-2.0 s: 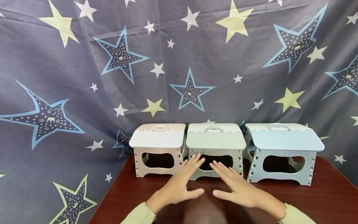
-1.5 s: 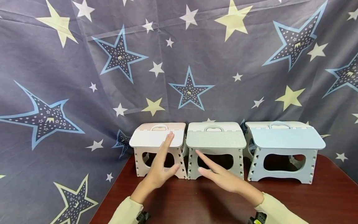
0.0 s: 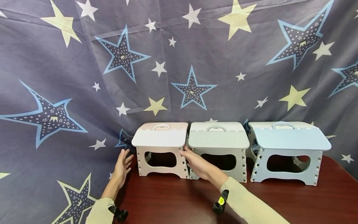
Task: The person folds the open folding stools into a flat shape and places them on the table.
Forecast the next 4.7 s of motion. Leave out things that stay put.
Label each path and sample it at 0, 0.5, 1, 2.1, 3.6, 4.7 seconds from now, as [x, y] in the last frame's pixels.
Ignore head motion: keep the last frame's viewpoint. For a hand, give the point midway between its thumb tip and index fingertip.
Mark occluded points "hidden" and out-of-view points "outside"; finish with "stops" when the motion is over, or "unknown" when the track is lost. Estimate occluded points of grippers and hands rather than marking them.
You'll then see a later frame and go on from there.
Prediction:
pink folding stool: [161, 148] [160, 148] [158, 149] [155, 154] stops
left hand: [122, 149] [131, 149] [131, 150] [128, 156] [129, 158] [129, 159]
right hand: [178, 148] [177, 149] [176, 150] [173, 159] stops

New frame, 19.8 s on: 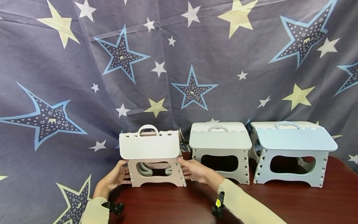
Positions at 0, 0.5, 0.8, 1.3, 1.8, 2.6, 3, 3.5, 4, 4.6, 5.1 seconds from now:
right hand: [173, 162] [174, 161] [174, 160] [174, 160] [174, 160] [174, 160] [176, 156] stops

